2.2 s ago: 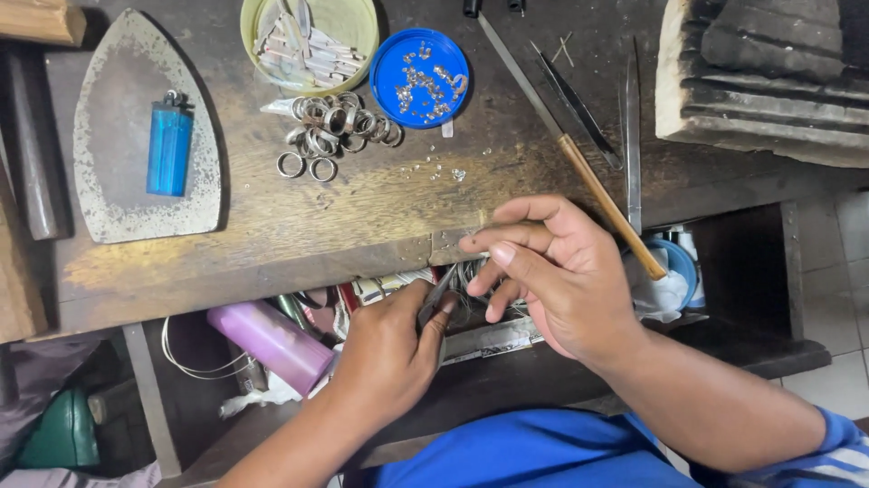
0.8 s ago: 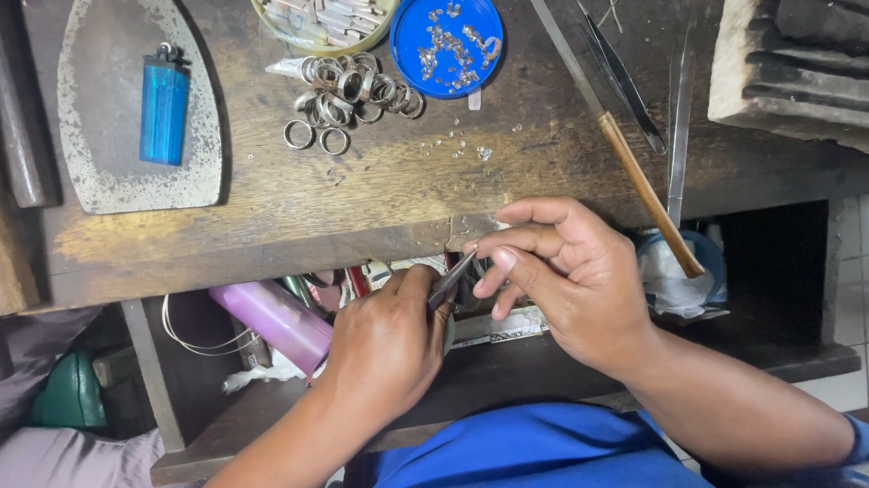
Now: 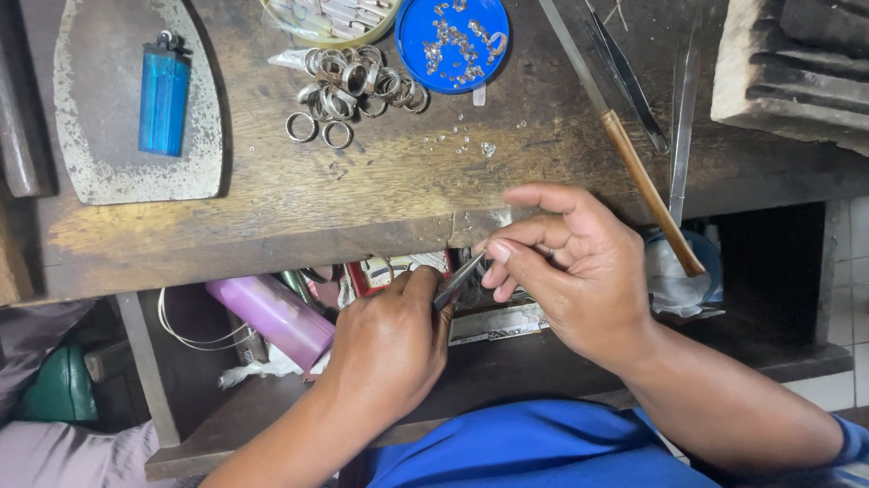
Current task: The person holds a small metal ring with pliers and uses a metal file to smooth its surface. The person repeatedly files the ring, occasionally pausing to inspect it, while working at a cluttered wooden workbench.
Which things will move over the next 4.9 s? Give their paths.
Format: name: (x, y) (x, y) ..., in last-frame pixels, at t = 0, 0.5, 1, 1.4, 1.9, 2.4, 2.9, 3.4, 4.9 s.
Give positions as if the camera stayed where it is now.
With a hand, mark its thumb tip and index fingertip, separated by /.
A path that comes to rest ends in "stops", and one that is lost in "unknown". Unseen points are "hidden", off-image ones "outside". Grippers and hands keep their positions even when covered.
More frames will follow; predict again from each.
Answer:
dark metal needle-nose pliers: (448, 289) (448, 288) (448, 288) (448, 289) (451, 306) (456, 316) (455, 316) (456, 316) (473, 278)
metal file with wooden handle: (604, 110) (604, 110) (604, 110) (604, 110) (604, 110) (604, 110) (604, 110) (604, 110) (619, 135)
tiny silver ring piece: (485, 251) (483, 248) (485, 249) (484, 250) (498, 270) (505, 285) (505, 285) (505, 285) (505, 236)
left hand: (442, 306)/(428, 300) (444, 308)/(426, 300) (447, 305)/(424, 308) (445, 305)/(426, 305) (471, 311)/(447, 322) (478, 326)/(448, 334) (479, 325)/(450, 330) (478, 324)/(450, 329) (491, 279)/(475, 303)
right hand: (493, 250)/(507, 199) (489, 250)/(504, 192) (493, 250)/(506, 188) (491, 254)/(507, 189) (509, 281)/(492, 247) (507, 303)/(499, 284) (506, 302)/(499, 284) (506, 302)/(498, 283) (629, 164)/(633, 124)

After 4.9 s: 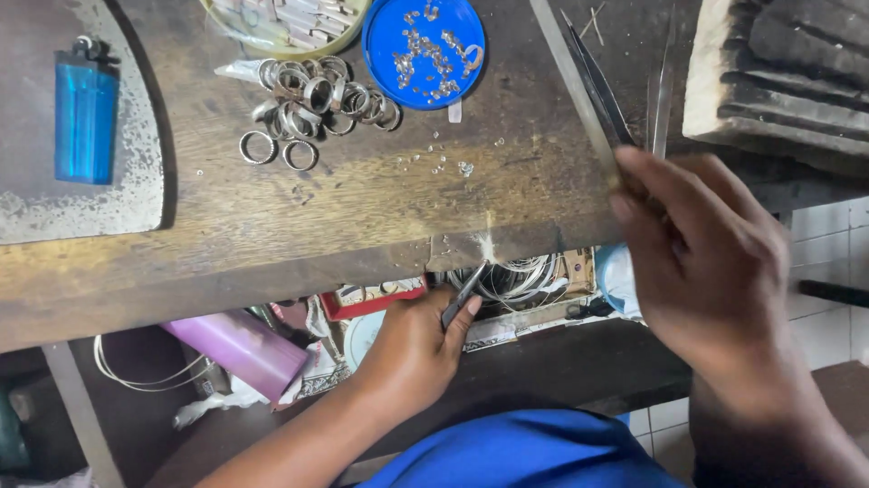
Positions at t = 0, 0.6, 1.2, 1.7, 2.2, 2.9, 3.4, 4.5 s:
dark metal needle-nose pliers: (455, 305) (466, 302) (467, 297) (468, 298) (469, 300) (463, 303) (455, 349) (465, 350)
metal file with wooden handle: (610, 165) (563, 355) (548, 356) (537, 343) (547, 348) (531, 272) (544, 262) (555, 283)
tiny silver ring piece: (487, 260) (487, 256) (489, 251) (491, 251) (492, 252) (488, 259) (497, 325) (528, 323)
left hand: (474, 307)/(458, 331) (486, 300)/(473, 331) (489, 299)/(465, 335) (486, 302)/(475, 331) (488, 302)/(478, 331) (489, 307)/(474, 336) (463, 350)/(463, 354) (487, 354)/(459, 365)
right hand: (621, 196)/(625, 155) (589, 392)/(566, 341) (569, 392)/(554, 343) (555, 380)/(541, 327) (567, 390)/(554, 338) (553, 313)/(535, 262) (545, 301)/(537, 280) (529, 334)/(520, 312)

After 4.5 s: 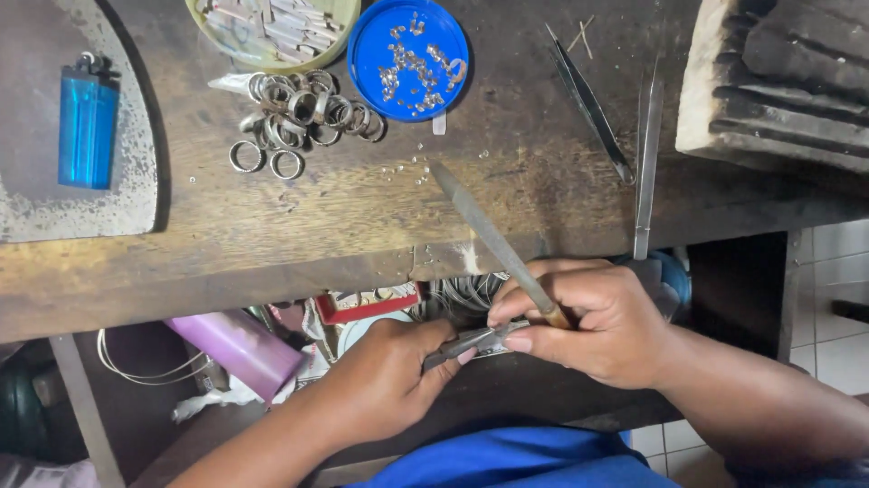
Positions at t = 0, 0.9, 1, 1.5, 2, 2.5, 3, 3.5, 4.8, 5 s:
dark metal needle-nose pliers: (448, 352) (454, 353) (454, 353) (454, 353) (453, 351) (453, 350) (451, 346) (442, 302) stops
metal file with wooden handle: (534, 290) (539, 293) (539, 293) (536, 290) (537, 290) (538, 290) (534, 285) (552, 303) (555, 345) (523, 316)
tiny silver ring piece: (508, 328) (502, 333) (502, 333) (502, 332) (501, 330) (500, 330) (498, 325) (480, 269) (489, 265) (487, 265)
left hand: (469, 357)/(442, 367) (477, 363)/(456, 362) (478, 363)/(457, 362) (474, 361)/(452, 361) (477, 358)/(447, 361) (477, 356)/(451, 356) (470, 352)/(448, 355) (455, 305)/(439, 317) (450, 305)/(439, 312) (446, 307)/(442, 309)
right hand: (505, 339)/(497, 317) (500, 341)/(502, 327) (501, 341)/(503, 327) (498, 341)/(501, 325) (501, 337)/(500, 325) (501, 335)/(500, 323) (501, 330)/(499, 315) (579, 348)/(561, 284) (577, 372)/(552, 327) (546, 352)/(529, 307)

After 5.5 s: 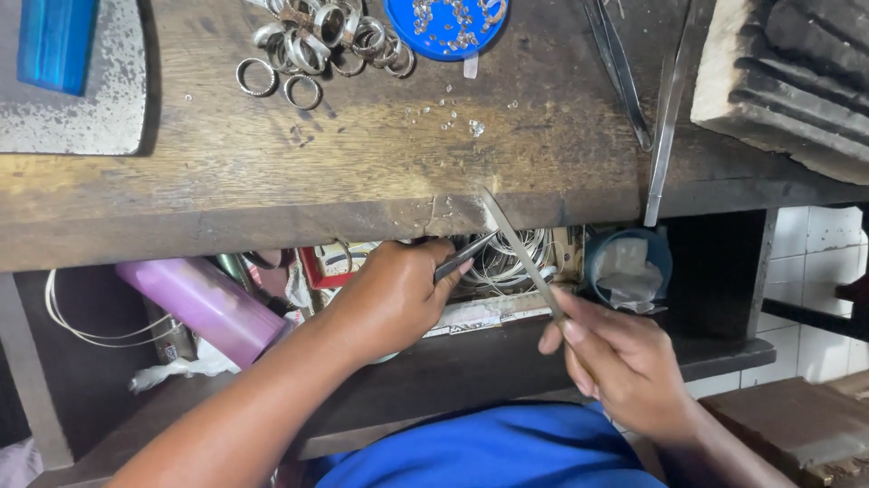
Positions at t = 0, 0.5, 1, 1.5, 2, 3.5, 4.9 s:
dark metal needle-nose pliers: (451, 264) (452, 263) (451, 264) (453, 264) (452, 266) (476, 316) (456, 268)
metal file with wooden handle: (554, 304) (552, 299) (562, 319) (569, 311) (569, 307) (565, 247) (558, 327)
tiny silver ring piece: (496, 233) (497, 231) (494, 231) (498, 232) (497, 233) (531, 293) (491, 228)
left hand: (463, 270)/(450, 277) (456, 272)/(448, 271) (460, 269)/(447, 274) (453, 276)/(447, 276) (461, 271)/(445, 282) (507, 333)/(468, 345) (476, 273)/(458, 302)
right hand: (573, 331)/(556, 285) (571, 326)/(553, 283) (581, 347)/(562, 300) (585, 334)/(557, 306) (585, 334)/(565, 290) (542, 286)/(570, 230) (574, 355)/(558, 306)

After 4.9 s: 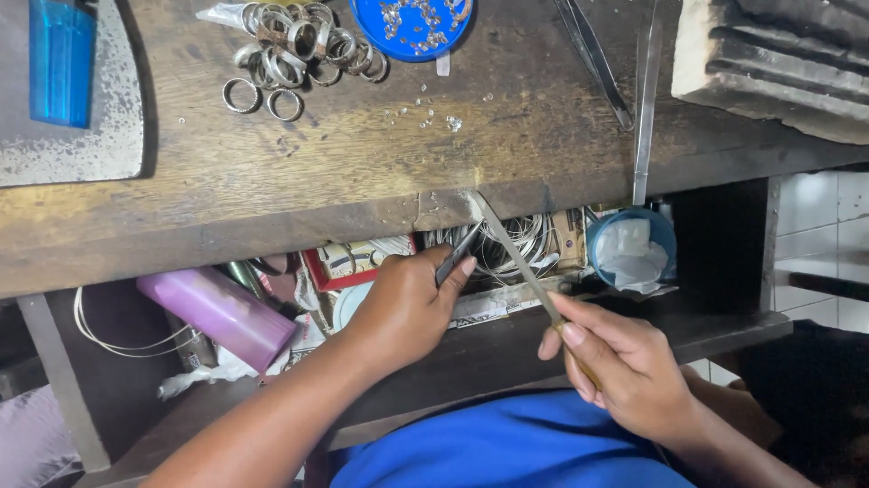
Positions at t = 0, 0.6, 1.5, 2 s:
dark metal needle-nose pliers: (451, 262) (450, 263) (459, 309) (460, 313)
metal file with wooden handle: (553, 312) (533, 281) (528, 238) (532, 239)
tiny silver ring piece: (482, 221) (481, 222) (513, 287) (513, 292)
left hand: (470, 266)/(456, 295) (470, 266)/(455, 294) (484, 325)/(456, 335) (488, 327)/(457, 336)
right hand: (570, 338)/(551, 291) (552, 309)/(530, 263) (516, 289)/(521, 219) (510, 291)/(523, 224)

